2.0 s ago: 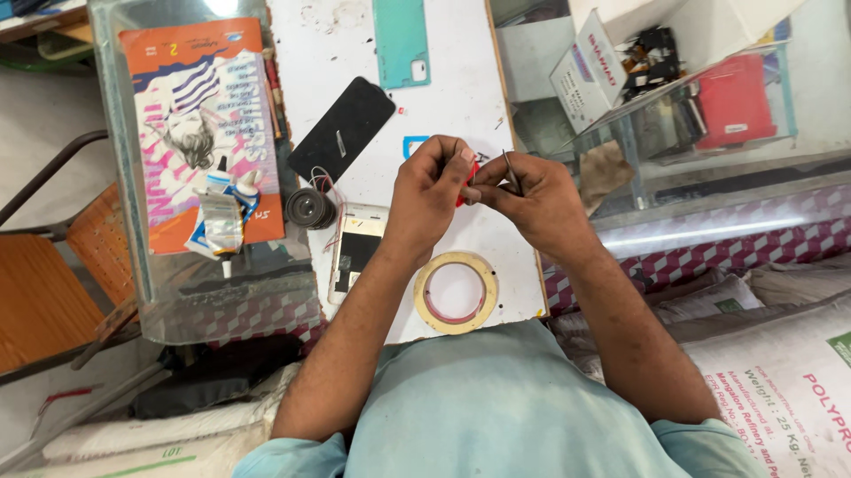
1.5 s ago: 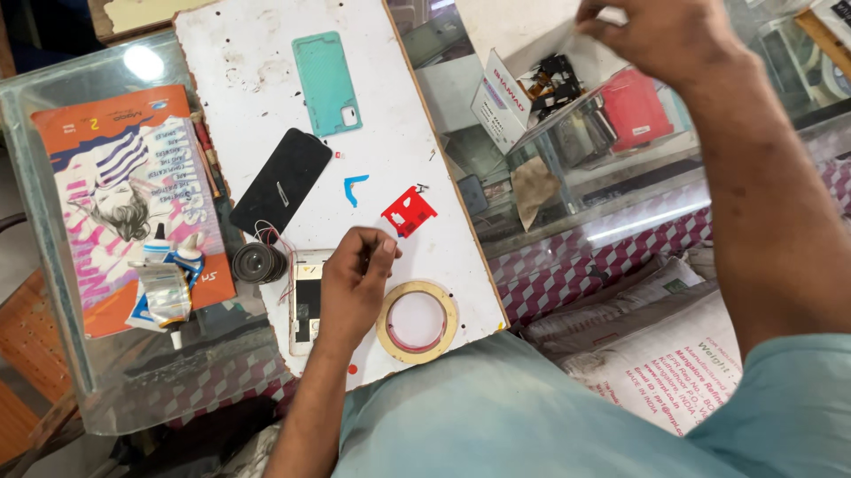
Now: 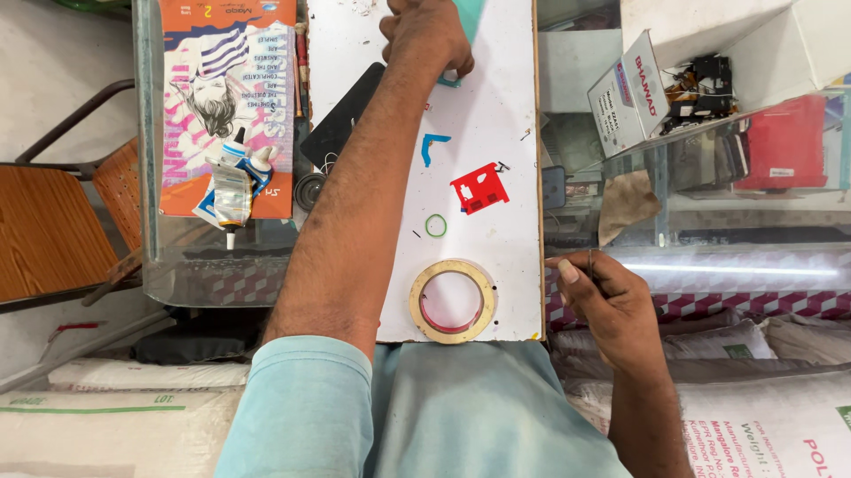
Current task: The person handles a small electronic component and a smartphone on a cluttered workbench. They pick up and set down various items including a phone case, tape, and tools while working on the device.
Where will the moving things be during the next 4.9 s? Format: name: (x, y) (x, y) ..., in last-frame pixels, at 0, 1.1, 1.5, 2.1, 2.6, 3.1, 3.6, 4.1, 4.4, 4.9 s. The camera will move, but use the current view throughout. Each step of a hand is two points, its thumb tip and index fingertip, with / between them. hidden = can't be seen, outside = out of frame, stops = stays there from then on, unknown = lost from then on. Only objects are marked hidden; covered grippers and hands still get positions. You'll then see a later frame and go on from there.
teal phone back cover: (465, 29) (391, 98) (382, 96) (488, 179) (483, 173) (475, 173) stops
metal tweezers: (590, 268) (563, 253) (554, 247) (523, 179) (518, 211) (512, 243) hidden hidden hidden hidden
left hand: (469, 68)/(437, 17) (384, 132)/(350, 84) (380, 94)/(354, 70) (362, 119)/(354, 113) (373, 104)/(373, 106) (383, 158)/(372, 153) (322, 288)/(318, 283) (326, 294)/(321, 287) (329, 287)/(326, 277) (348, 283)/(344, 274)
right hand: (568, 269)/(552, 266) (544, 256)/(532, 253) (532, 254)/(519, 254) (489, 188)/(511, 162) (492, 197)/(524, 158) (509, 209)/(499, 193) (395, 238)/(392, 222) (381, 227)/(380, 219) (654, 174)/(650, 163) (678, 208)/(675, 186)

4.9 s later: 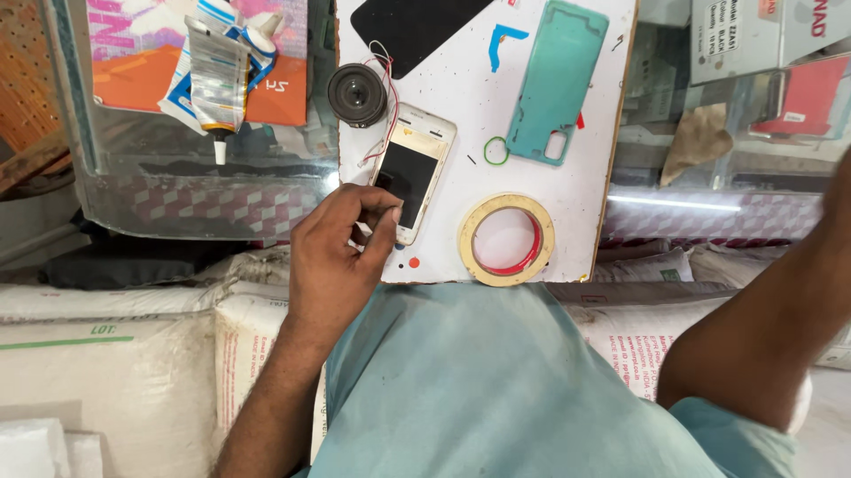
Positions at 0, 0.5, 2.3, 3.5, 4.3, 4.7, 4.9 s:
teal phone back cover: (557, 82) (557, 82) (556, 77) hidden (665, 76) (579, 151) (536, 123)
black screen protector sheet: (412, 23) (412, 23) (448, 39) (410, 172) (439, 189) (517, 170) (559, 182)
small silver strip: hidden (501, 230) hidden (583, 142) stops
left hand: (394, 214)/(389, 203) (495, 224)/(492, 212) (436, 2)/outside (406, 209)/(362, 171) (426, 216)/(405, 200) (500, 226)/(483, 192) (547, 257)/(528, 198)
right hand: (766, 150)/(775, 125) (506, 227)/(510, 219) (516, 126)/(602, 62) (663, 54)/(664, 63) (675, 126)/(672, 132) (587, 211)/(586, 202) (558, 218)/(549, 199)

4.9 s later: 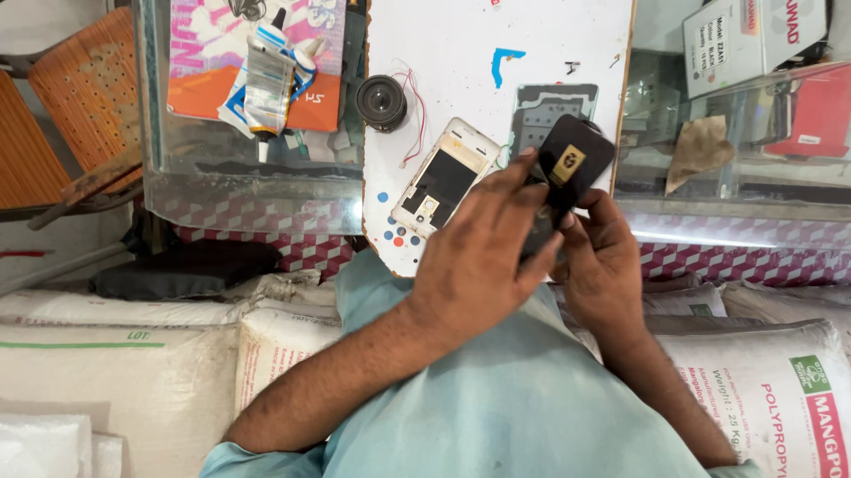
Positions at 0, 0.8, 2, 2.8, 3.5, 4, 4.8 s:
teal phone back cover: (545, 122) (661, 108) (569, 57) hidden hidden hidden (543, 187)
black screen protector sheet: (565, 173) (639, 193) (559, 88) (675, 73) (671, 221) (846, 102) hidden
gold and white smartphone: (445, 179) (461, 166) (550, 147) (647, 137) (789, 177) (786, 161) (573, 211)
roll of masking tape: (523, 238) (523, 238) (523, 238) (523, 238) (525, 172) (491, 126) (468, 118)
left hand: (553, 240)/(536, 185) (422, 187)/(408, 181) (543, 225)/(502, 104) (570, 216)/(561, 136) (484, 235)/(501, 214) (457, 189)/(465, 170) (426, 161)/(438, 126)
right hand: (566, 211)/(558, 195) (635, 194)/(648, 172) (569, 171)/(547, 152) (595, 197)/(606, 169) (747, 206)/(741, 203) (681, 195)/(707, 181) (611, 214)/(581, 175)

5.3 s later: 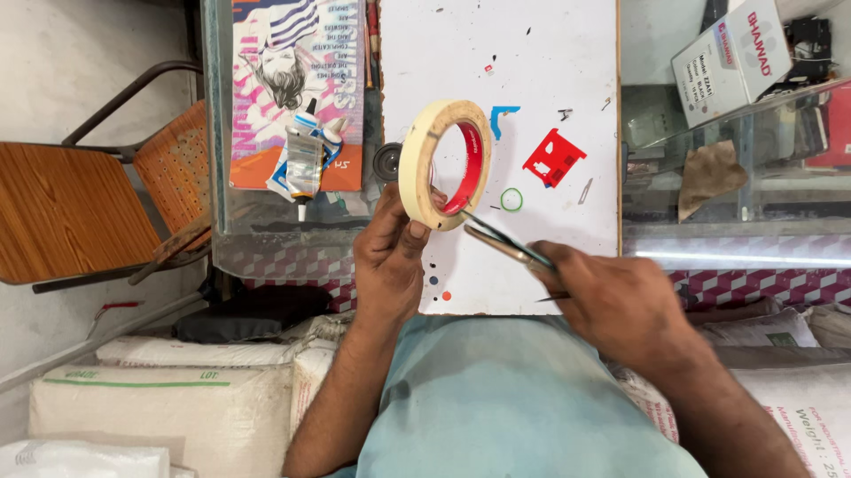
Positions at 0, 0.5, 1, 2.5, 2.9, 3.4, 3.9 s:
black screen protector sheet: hidden hidden (648, 124) (618, 139) (477, 187) (339, 183) (294, 204)
gold and white smartphone: (512, 250) (526, 237) (640, 184) (600, 217) (488, 254) (377, 249) (343, 265)
roll of masking tape: (445, 165) (448, 176) (277, 206) (351, 234) (342, 243) stops
crumpled silver glue tube: (304, 162) (304, 162) (304, 162) (333, 196) (334, 216) stops
left hand: (426, 224)/(435, 198) (435, 238)/(446, 214) (266, 252)/(269, 221) (401, 266)/(383, 249) (482, 247)/(489, 231) (363, 247)/(370, 225) (327, 266)/(329, 234)
right hand: (548, 280)/(550, 253) (555, 282)/(570, 257) (627, 222)/(654, 214) (593, 247)/(595, 223) (512, 274)/(505, 256) (654, 240)/(636, 211) (632, 469)/(531, 426)

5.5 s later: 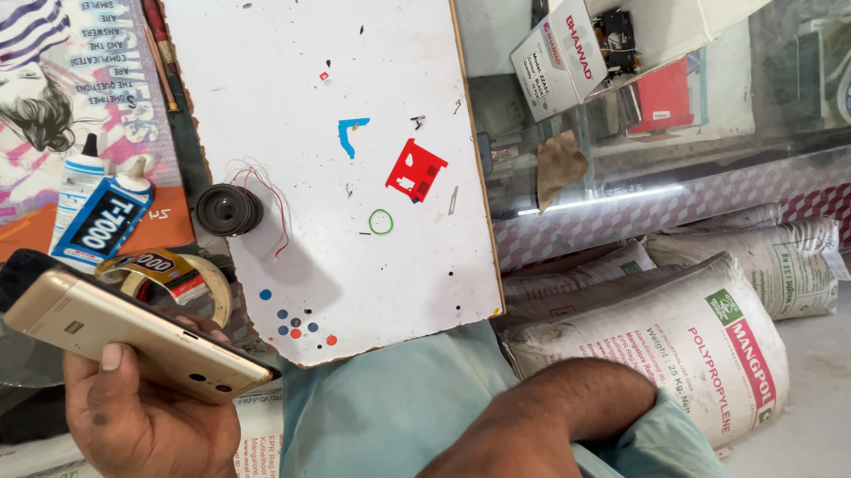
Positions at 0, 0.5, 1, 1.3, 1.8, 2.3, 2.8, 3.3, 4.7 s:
black screen protector sheet: (23, 272) (71, 258) (355, 217) (481, 182) (388, 240) (327, 247) (320, 253) (313, 259) (313, 259)
gold and white smartphone: (140, 339) (178, 324) (356, 294) (462, 256) (406, 294) (359, 297) (374, 293) stops
round black speaker with wires: (227, 210) (227, 210) (227, 210) (227, 210) (235, 228) (234, 229) (396, 230) (638, 173) hidden
metal tweezers: hidden hidden (440, 248) hidden hidden hidden (468, 232) hidden hidden
left hand: (119, 359)/(128, 315) (167, 332)/(165, 295) (354, 287)/(357, 262) (385, 282)/(376, 247) (276, 248)/(209, 194) (258, 243)/(212, 201) (389, 259)/(395, 192) (518, 266)/(530, 187) (351, 287)/(316, 250)

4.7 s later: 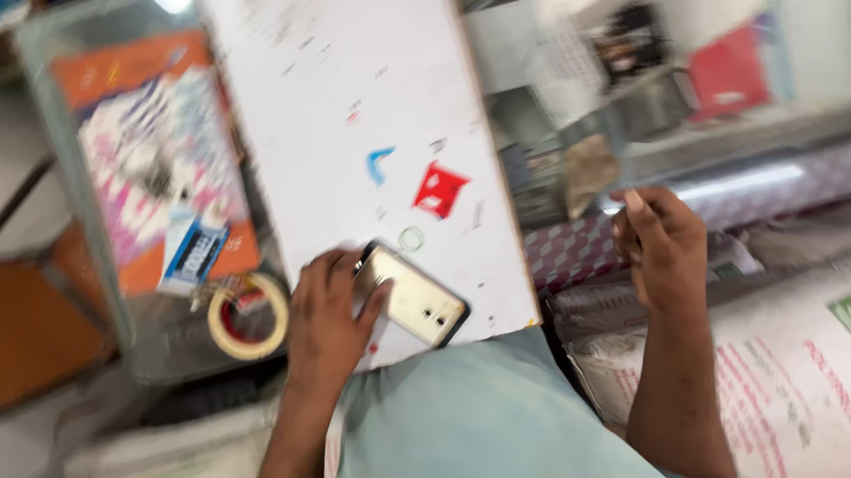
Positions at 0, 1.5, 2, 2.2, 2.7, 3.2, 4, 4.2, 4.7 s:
green rubber band: (411, 239) (452, 230) (451, 272) (452, 260) (448, 245) stops
metal tweezers: hidden hidden (489, 267) (497, 252) (499, 246) (536, 238) (735, 17) (643, 8) outside
tiny red scrap: (352, 118) (352, 118) (352, 118) (352, 118) (355, 109) (386, 120) hidden hidden hidden
left hand: (385, 288)/(353, 255) (386, 283)/(354, 252) (444, 276)/(438, 271) (423, 250)/(414, 236) (353, 105)/(341, 100) (379, 116)/(369, 123) (463, 226)/(464, 233) (419, 254)/(426, 259) (363, 278)/(371, 278)
right hand: (633, 198)/(618, 199) (457, 244)/(459, 239) (466, 288)/(464, 277) (463, 269)/(469, 264) (473, 253)/(474, 234) (501, 235)/(505, 221) (688, 49)/(706, 44) (635, 35)/(638, 18) (620, 17)/(622, 6)

